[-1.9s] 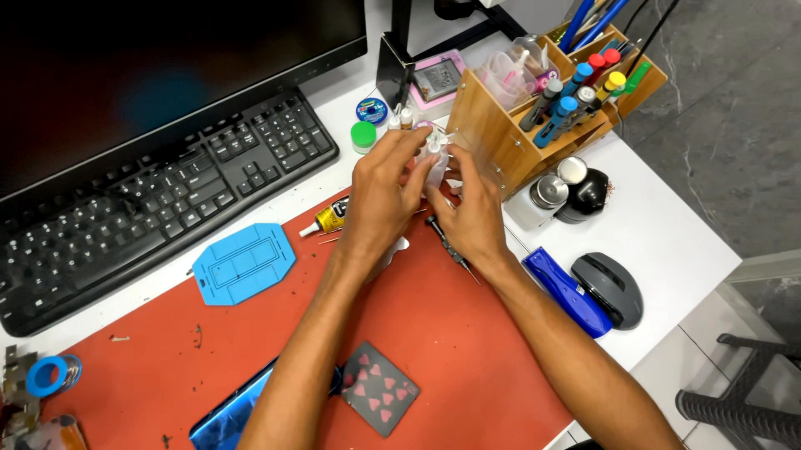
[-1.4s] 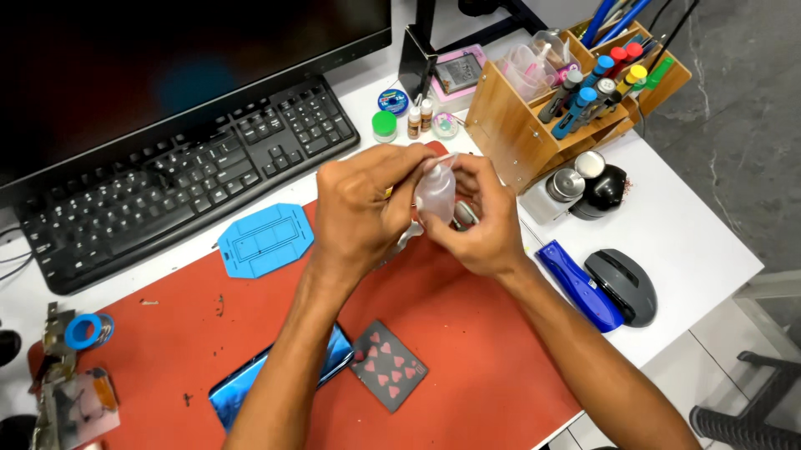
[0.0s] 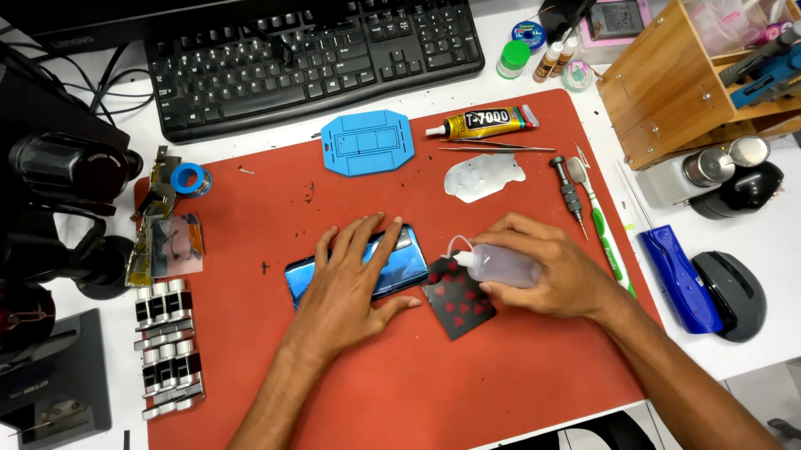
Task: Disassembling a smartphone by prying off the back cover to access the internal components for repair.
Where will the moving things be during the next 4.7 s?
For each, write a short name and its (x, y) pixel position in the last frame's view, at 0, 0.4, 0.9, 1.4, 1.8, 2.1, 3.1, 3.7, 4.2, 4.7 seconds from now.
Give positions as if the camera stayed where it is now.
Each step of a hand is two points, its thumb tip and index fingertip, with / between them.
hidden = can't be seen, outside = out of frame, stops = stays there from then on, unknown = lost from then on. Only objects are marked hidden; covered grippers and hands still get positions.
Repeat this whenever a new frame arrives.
translucent squeeze bottle: (503, 265) (496, 264) (491, 263) (496, 265) (494, 247) (486, 250) (504, 252) (501, 258) (510, 231) (592, 96)
left hand: (409, 298)/(401, 220) (411, 290)/(408, 249) (407, 288)/(396, 247) (408, 290)/(398, 249) (408, 288)/(403, 242) (432, 264)/(431, 225) (482, 211)/(490, 211) (483, 218)/(490, 217) (510, 211)/(498, 164) (571, 118)/(579, 92)
right hand: (484, 285)/(475, 243) (480, 284)/(469, 247) (474, 285)/(460, 249) (481, 286)/(467, 250) (493, 268)/(487, 221) (484, 274)/(486, 219) (494, 282)/(500, 224) (496, 284)/(497, 228) (504, 250)/(523, 198) (582, 108)/(616, 77)

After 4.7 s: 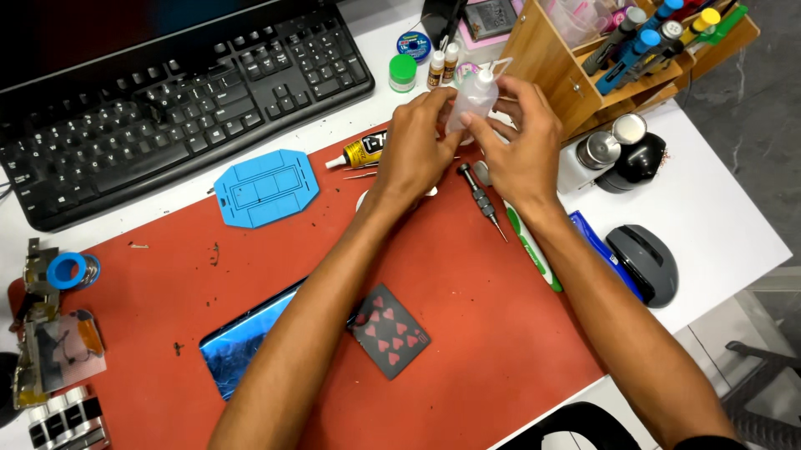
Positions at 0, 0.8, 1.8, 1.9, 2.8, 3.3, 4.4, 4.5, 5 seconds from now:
black playing card with red hearts: (388, 331) (384, 335) (396, 336) (396, 336) (401, 337) (399, 354) (396, 350) stops
blue smartphone: (260, 337) (253, 335) (247, 342) (247, 342) (243, 346) stops
left hand: (461, 125)/(462, 100) (345, 334)/(310, 257) (342, 345)/(310, 274) (341, 344)/(310, 274) (336, 355)/(315, 280) (335, 363)/(318, 287) (343, 351)/(315, 300) (343, 355)/(317, 300) (343, 355)/(317, 292)
right hand: (466, 116)/(489, 82) (363, 306)/(346, 279) (370, 338)/(375, 333) (370, 326)/(378, 338) (374, 319)/(383, 344) (361, 330)/(371, 351) (360, 320)/(369, 342) stops

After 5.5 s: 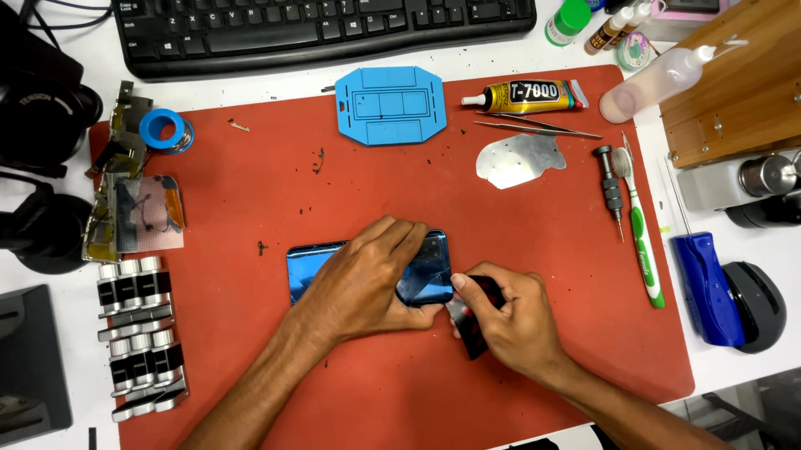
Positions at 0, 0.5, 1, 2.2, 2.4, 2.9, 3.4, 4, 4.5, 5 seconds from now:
blue smartphone: (370, 274) (369, 274) (369, 275) (375, 280) (375, 280) (377, 285) (373, 292) (367, 284) (375, 286) (377, 299)
left hand: (442, 304)/(426, 240) (429, 316)/(426, 233) (434, 312)/(427, 241) (447, 312)/(432, 240) (443, 313)/(433, 239) (447, 315)/(432, 243) (448, 320)/(431, 254) (447, 311)/(422, 244) (449, 314)/(432, 246) (447, 326)/(438, 262)
right hand: (455, 277)/(457, 303) (460, 294)/(467, 323) (458, 284)/(460, 313) (461, 274)/(466, 311) (458, 275)/(467, 312) (465, 272)/(466, 306) (456, 276)/(462, 308) (458, 278)/(465, 304) (460, 275)/(465, 299) (462, 280)/(472, 310)

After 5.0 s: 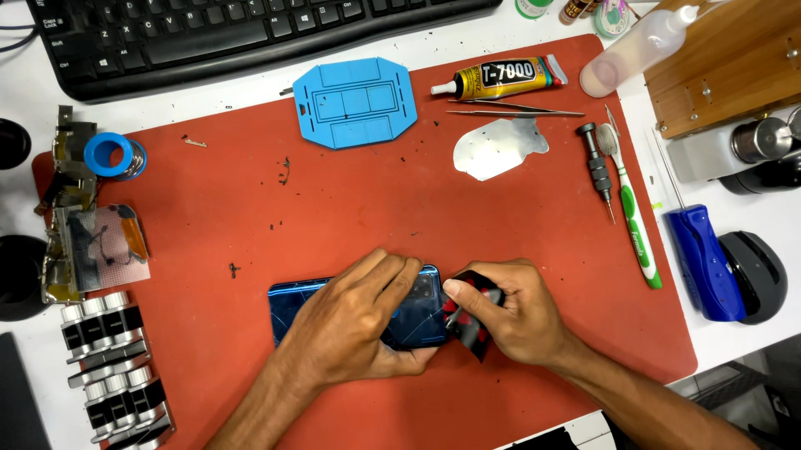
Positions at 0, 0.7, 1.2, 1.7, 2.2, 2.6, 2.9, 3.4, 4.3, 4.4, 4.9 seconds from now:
black playing card with red hearts: (474, 315) (487, 297) (498, 300) (496, 299) (519, 308) (512, 293) (523, 301) (583, 306) (467, 243) (472, 255) (461, 290)
blue smartphone: (359, 314) (357, 326) (358, 329) (360, 329) (376, 344) (366, 332) (372, 341) (355, 317) (324, 281) stops
left hand: (435, 334)/(420, 269) (435, 346)/(423, 284) (426, 351)/(427, 295) (426, 358)/(426, 295) (440, 382)/(444, 318) (444, 357)/(435, 287) (442, 372)/(442, 299) (439, 343)/(425, 265) (405, 297)/(377, 225) (406, 297)/(378, 221) (407, 303)/(384, 223)
right hand: (448, 284)/(461, 314) (458, 273)/(461, 294) (457, 303)/(459, 304) (457, 298)/(462, 303) (475, 307)/(501, 316) (471, 285)/(501, 301) (483, 294)/(493, 307) (560, 290)/(564, 301) (443, 248)/(436, 197) (447, 249)/(443, 203) (429, 264)/(426, 282)

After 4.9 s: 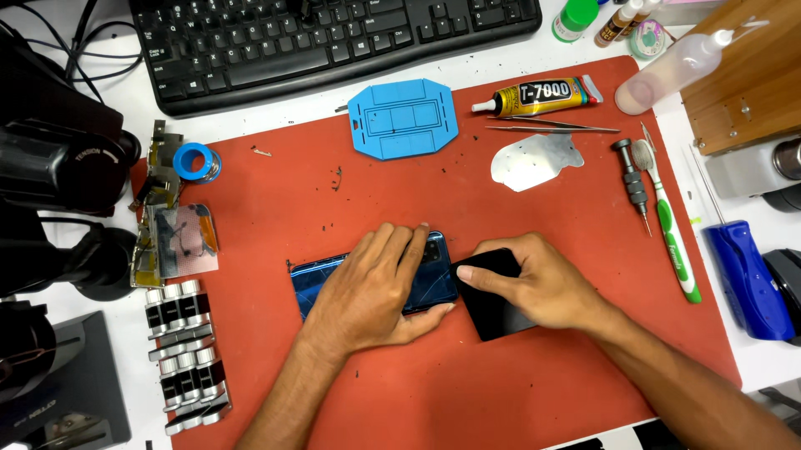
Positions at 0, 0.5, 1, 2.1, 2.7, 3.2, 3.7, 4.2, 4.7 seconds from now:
black playing card with red hearts: (497, 294) (497, 290) (495, 296) (496, 285) (496, 298) (497, 294) (507, 269) (511, 275) (512, 261)
blue smartphone: (374, 278) (373, 277) (375, 283) (393, 301) (388, 293) (389, 295) (402, 314) (402, 317) (395, 301)
left hand: (445, 304)/(426, 228) (445, 304)/(424, 227) (453, 313)/(429, 235) (474, 319)/(450, 262) (466, 316)/(439, 248) (475, 320)/(442, 251) (485, 335)/(456, 280) (482, 343)/(446, 284) (459, 329)/(446, 249)
right hand: (466, 268)/(463, 285) (473, 266)/(469, 283) (469, 267)/(463, 285) (471, 249)/(480, 271) (466, 264)/(476, 283) (467, 258)/(470, 277) (481, 229)/(494, 260) (484, 237)/(500, 266) (477, 242)/(496, 210)

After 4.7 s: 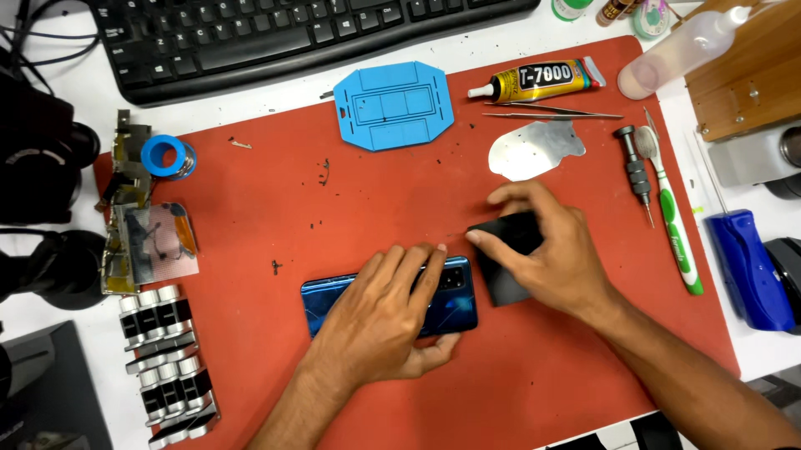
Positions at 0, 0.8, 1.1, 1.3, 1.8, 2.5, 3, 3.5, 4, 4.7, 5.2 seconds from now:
black playing card with red hearts: (511, 257) (509, 233) stops
blue smartphone: (389, 302) (386, 285) (385, 285) (385, 285) (379, 281) stops
left hand: (457, 330)/(442, 247) (432, 298)/(422, 251) (436, 311)/(424, 254) (423, 304)/(438, 253) (422, 315)/(403, 277) (416, 312)/(391, 260) (381, 301)/(398, 256) (361, 294)/(378, 250) (351, 292)/(378, 247) (327, 303)/(347, 272) (325, 292)/(336, 252)
right hand: (474, 237)/(493, 204) (470, 302)/(454, 271) (468, 303)/(459, 283) (489, 302)/(461, 294) (482, 298)/(466, 295) (458, 296)/(459, 282) (450, 292)/(448, 266) (437, 276)/(427, 241) (443, 257)/(424, 237) (447, 249)/(428, 240) (451, 241)/(428, 233)

